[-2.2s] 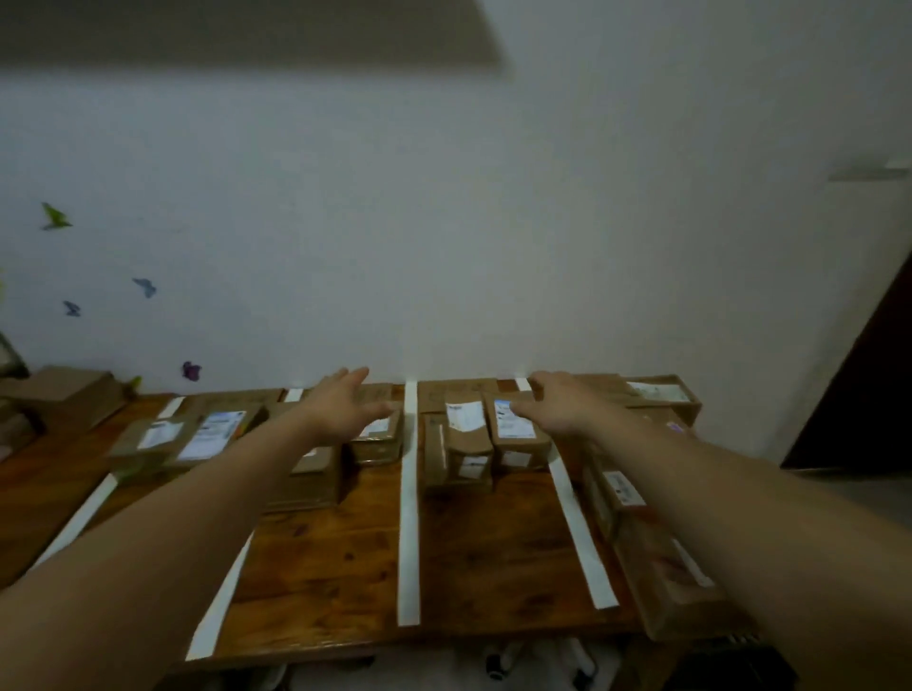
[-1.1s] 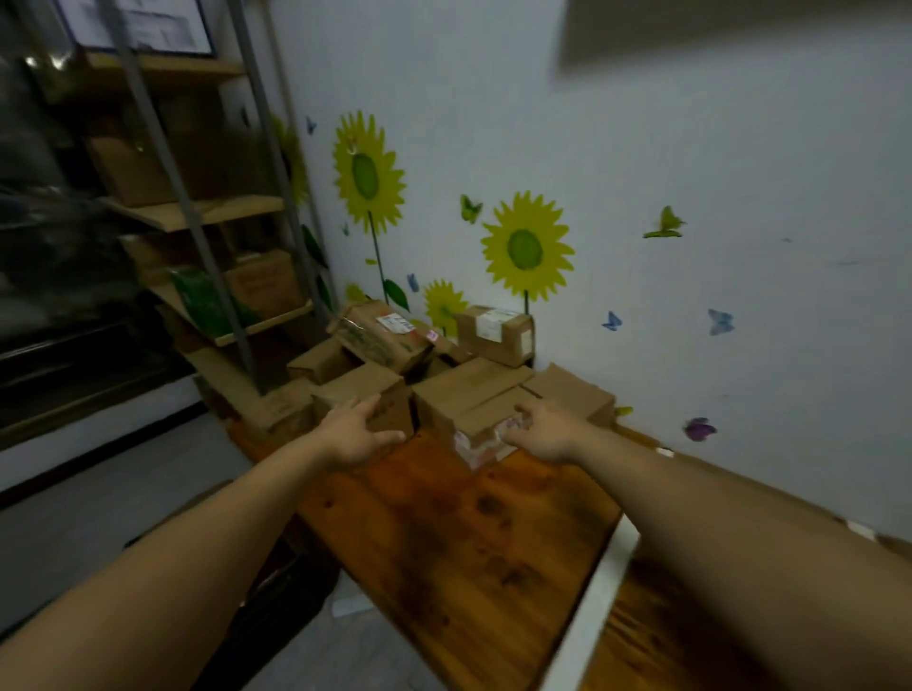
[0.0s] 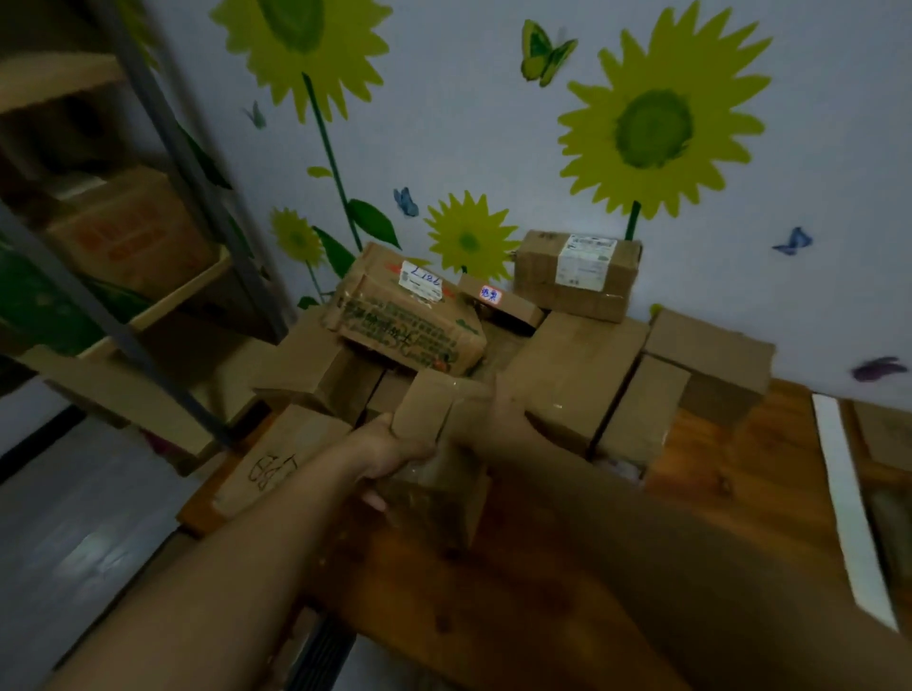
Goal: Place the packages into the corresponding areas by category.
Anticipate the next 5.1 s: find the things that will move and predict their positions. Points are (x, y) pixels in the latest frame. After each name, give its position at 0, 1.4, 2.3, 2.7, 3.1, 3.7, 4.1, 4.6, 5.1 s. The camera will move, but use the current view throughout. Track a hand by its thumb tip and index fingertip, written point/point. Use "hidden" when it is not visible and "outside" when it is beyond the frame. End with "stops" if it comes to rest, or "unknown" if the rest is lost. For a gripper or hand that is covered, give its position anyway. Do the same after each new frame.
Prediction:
upright cardboard box with white label and red-edged sticker: (439, 456) (858, 651) outside outside outside outside stops
left hand: (438, 444)/(406, 426) outside/(715, 640) outside outside outside (774, 592)/(705, 496) (402, 457)/(361, 389) (358, 291)/(320, 273) (352, 265)/(341, 267)
right hand: (455, 432)/(480, 388) outside outside outside outside outside (554, 462)/(570, 399) (436, 329)/(455, 298) (426, 309)/(436, 326)

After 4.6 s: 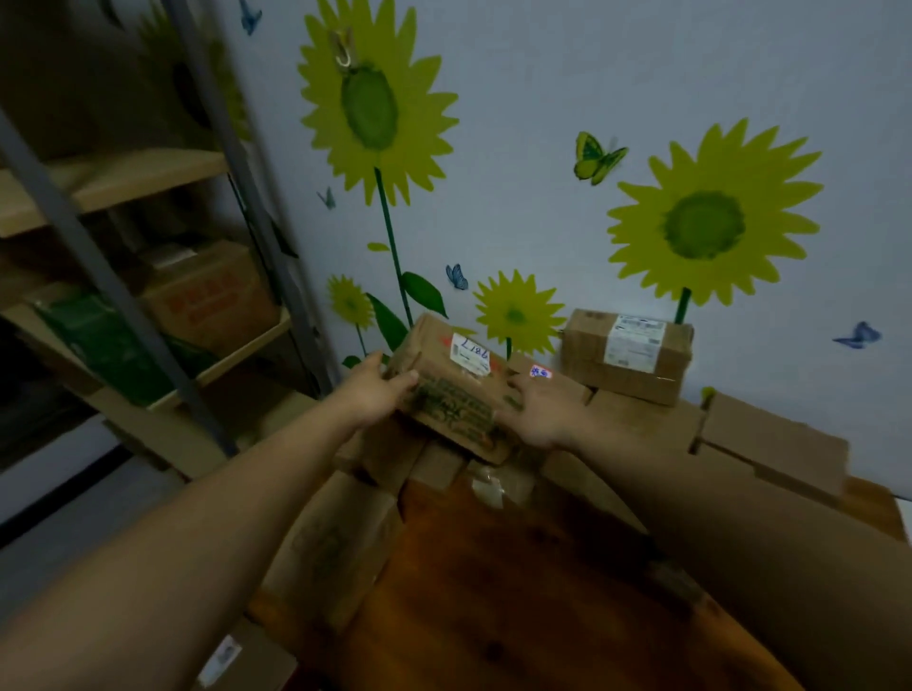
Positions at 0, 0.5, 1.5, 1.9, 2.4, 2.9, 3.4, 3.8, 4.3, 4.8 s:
wide printed cardboard box marked 9817: (456, 388) (447, 385) (445, 281) outside hidden hidden hidden hidden hidden hidden
left hand: (417, 370)/(380, 349) (410, 342)/(397, 341) (297, 437)/(254, 303) outside unknown
right hand: (489, 409)/(507, 377) (477, 386)/(484, 401) (484, 442)/(607, 351) unknown

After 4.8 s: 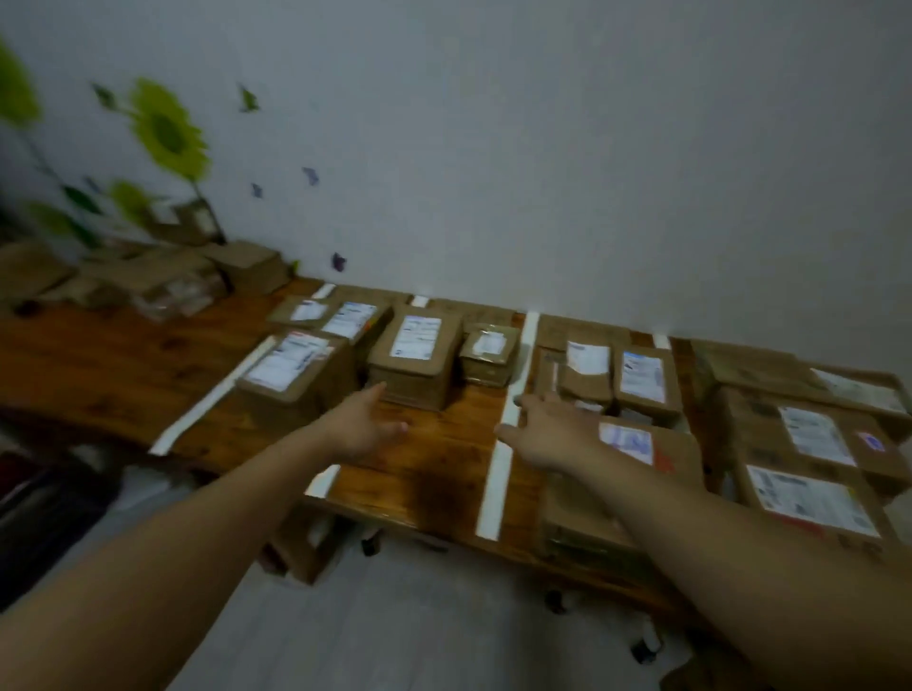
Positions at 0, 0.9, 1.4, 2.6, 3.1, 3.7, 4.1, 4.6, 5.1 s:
narrow cardboard box with red-printed tape: (181, 289) (181, 289) (181, 289) (147, 266) (99, 246) (7, 227) (42, 296) (147, 408) (309, 413)
left hand: (407, 418)/(383, 374) outside (35, 254)/(29, 241) (122, 264)/(129, 271) (57, 254)/(78, 255) outside/(2, 227) outside/(44, 277) (106, 423)/(163, 379) (271, 421)/(314, 380)
right hand: (492, 423)/(512, 397) (68, 278)/(110, 255) (107, 258)/(143, 254) (110, 292)/(126, 274) (43, 251)/(92, 237) outside outside/(6, 290) (35, 452)/(89, 417) (248, 463)/(300, 413)

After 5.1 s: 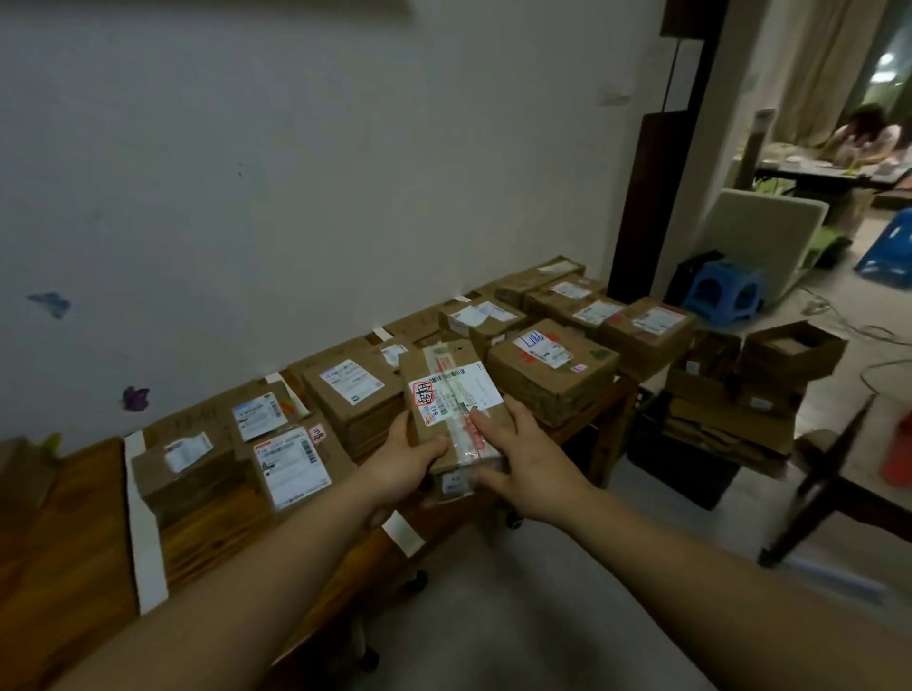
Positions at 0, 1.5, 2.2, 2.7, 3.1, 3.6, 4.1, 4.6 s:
narrow cardboard box with red-printed tape: (455, 413) (439, 400) stops
left hand: (444, 437)/(418, 403) (327, 399)/(289, 370) outside outside outside outside outside outside
right hand: (468, 470)/(472, 402) (368, 389)/(355, 364) outside outside outside outside outside outside

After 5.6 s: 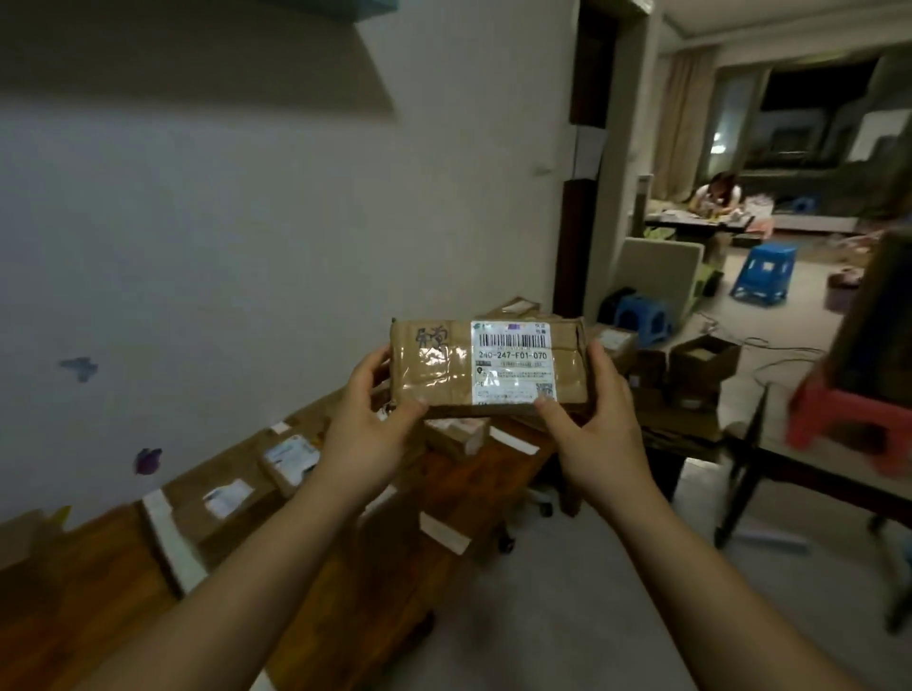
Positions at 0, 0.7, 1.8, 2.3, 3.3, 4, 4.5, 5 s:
small cardboard box with barcode label and black handwriting: (489, 365) (662, 354) (602, 306) (575, 307) (571, 312) hidden hidden hidden
left hand: (424, 386)/(394, 334) (627, 357)/(598, 328) (586, 309)/(567, 303) (566, 310)/(549, 305) (565, 309)/(546, 303) (502, 354)/(463, 350) (351, 511)/(268, 537) outside
right hand: (538, 391)/(589, 328) (706, 364)/(730, 323) (631, 294)/(627, 280) (595, 295)/(591, 285) (580, 298)/(568, 291) (523, 328)/(491, 317) (384, 419)/(335, 404) (12, 640)/outside

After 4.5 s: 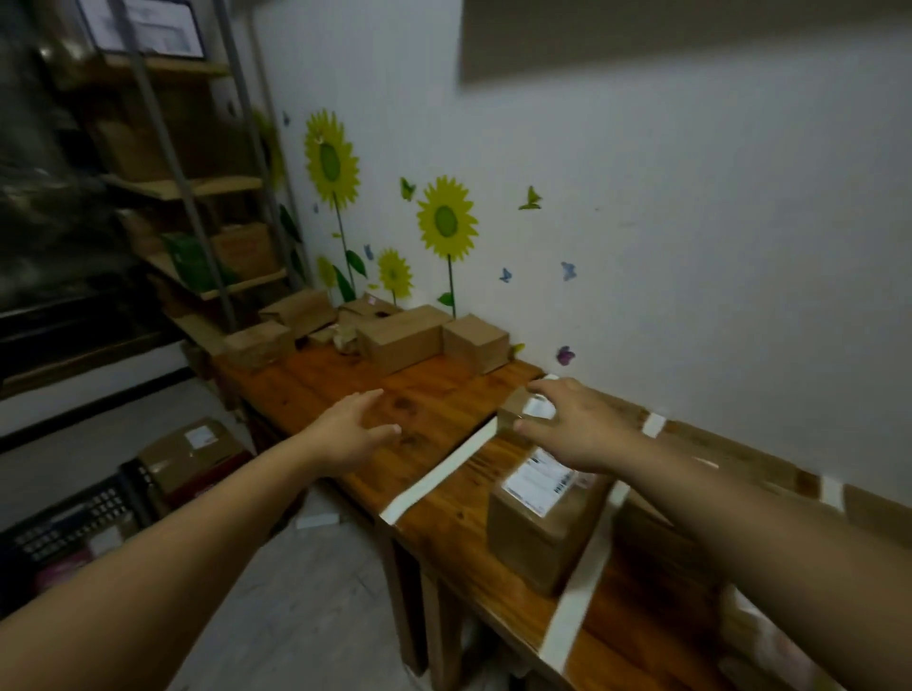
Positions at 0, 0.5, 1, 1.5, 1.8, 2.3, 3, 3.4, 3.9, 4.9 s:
long plain cardboard box with clear tape seam: (403, 336) (403, 336) (403, 336) (405, 330) (397, 337) (351, 360) (318, 330) (342, 333) (376, 319) (341, 291)
left hand: (401, 421)/(381, 382) (314, 337)/(301, 319) (308, 317)/(309, 303) (374, 326)/(379, 317) (361, 346)/(371, 333) (303, 374)/(322, 359) (292, 305)/(304, 296) (321, 316)/(331, 295) (338, 317)/(346, 309) (265, 308)/(301, 283)
right hand: (508, 419)/(522, 378) (375, 339)/(392, 325) (351, 335)/(374, 330) (380, 346)/(398, 343) (369, 355)/(391, 350) (317, 382)/(339, 374) (302, 311)/(332, 306) (341, 300)/(368, 300) (361, 323)/(377, 322) (272, 317)/(315, 304)

